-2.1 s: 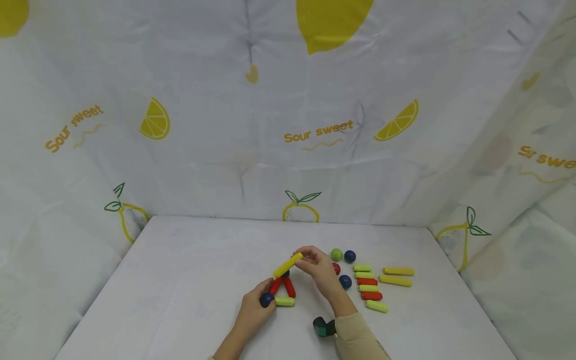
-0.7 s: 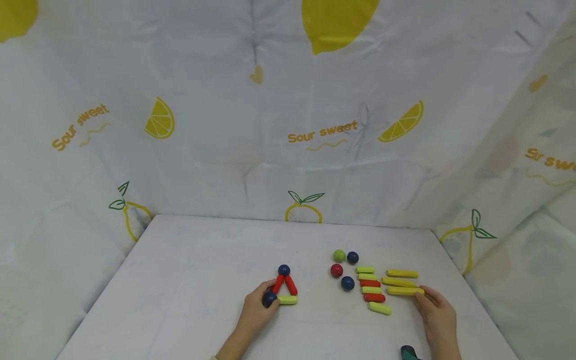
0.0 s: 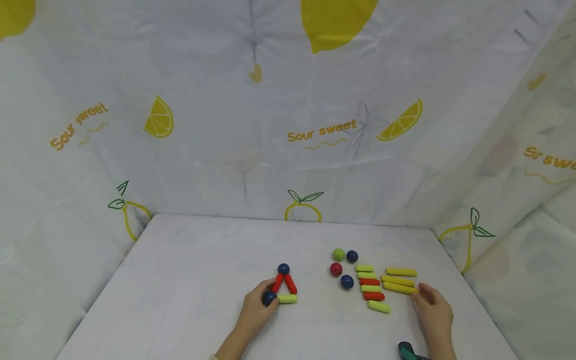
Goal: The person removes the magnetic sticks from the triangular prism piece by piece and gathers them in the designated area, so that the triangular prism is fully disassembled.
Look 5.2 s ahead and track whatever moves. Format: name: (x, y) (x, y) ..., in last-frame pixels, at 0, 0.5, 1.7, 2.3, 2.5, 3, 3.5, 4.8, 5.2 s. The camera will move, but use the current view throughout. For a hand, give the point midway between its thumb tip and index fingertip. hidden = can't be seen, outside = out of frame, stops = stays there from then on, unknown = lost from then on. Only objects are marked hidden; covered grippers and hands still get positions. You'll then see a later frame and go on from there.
right hand: (429, 290) (430, 285) (427, 285) (399, 277) (381, 276) (341, 280) (311, 290) (296, 299) (296, 298)

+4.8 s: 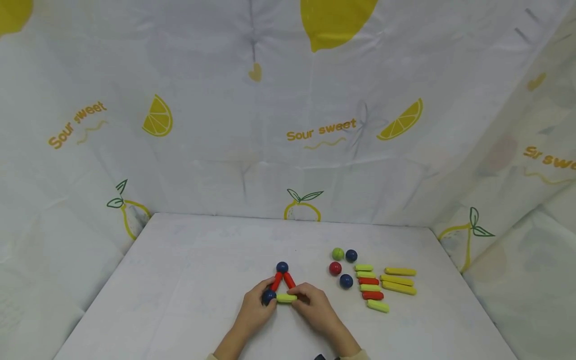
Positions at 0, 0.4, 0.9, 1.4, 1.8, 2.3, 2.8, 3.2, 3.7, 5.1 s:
short lime green magnetic stick: (286, 298) (286, 298) (300, 292) (354, 298) (383, 313) stops
right hand: (296, 298) (295, 297) (310, 292) (365, 298) (393, 312) (397, 314) (404, 303) (376, 286) (315, 281) (299, 282)

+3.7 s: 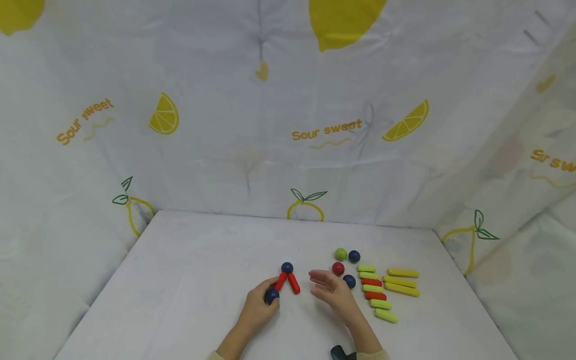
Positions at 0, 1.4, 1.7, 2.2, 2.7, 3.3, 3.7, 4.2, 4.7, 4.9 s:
short red magnetic stick: (294, 283) (295, 281) (293, 281) (319, 290) (375, 309) (390, 321) stops
right hand: (317, 281) (302, 282) (301, 283) (328, 290) (384, 308) (399, 319) (405, 317) (408, 317) (410, 316) (415, 312)

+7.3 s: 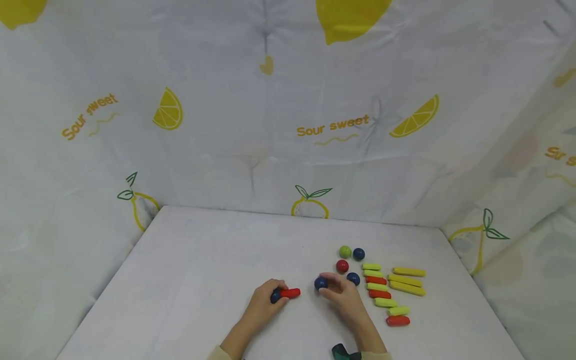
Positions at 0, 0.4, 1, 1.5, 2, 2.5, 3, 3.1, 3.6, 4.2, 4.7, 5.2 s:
short red magnetic stick: (290, 293) (291, 294) (291, 297) (290, 289) (297, 296) (300, 299) (318, 294) (339, 295) (401, 322) (404, 328) stops
dark blue magnetic ball: (320, 284) (326, 276) (327, 272) (321, 273) stops
dark blue magnetic ball: (276, 295) (276, 296) (274, 300) (273, 293) (280, 296) (282, 298) (281, 297) (282, 298) (282, 299) (282, 298) (282, 299) (299, 268)
left hand: (294, 295) (293, 297) (289, 298) (288, 294) (296, 299) (298, 301) (297, 302) (297, 302) (297, 303) (297, 302) (297, 301) (311, 271)
right hand: (325, 283) (330, 276) (333, 271) (334, 270) (312, 290) (310, 300) (328, 295) (349, 296) (410, 322) (414, 329) (416, 324) (419, 321)

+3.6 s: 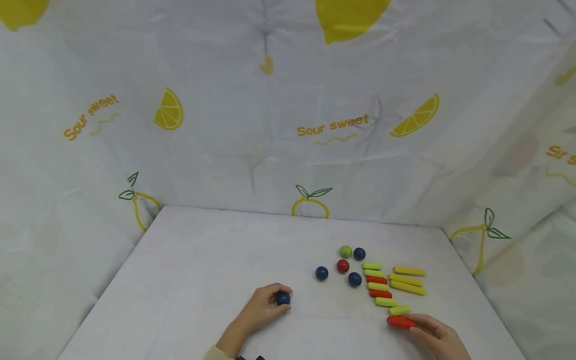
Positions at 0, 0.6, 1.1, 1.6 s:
dark blue magnetic ball: (283, 298) (283, 298) (283, 298) (299, 268)
left hand: (298, 302) (298, 302) (298, 301) (311, 271)

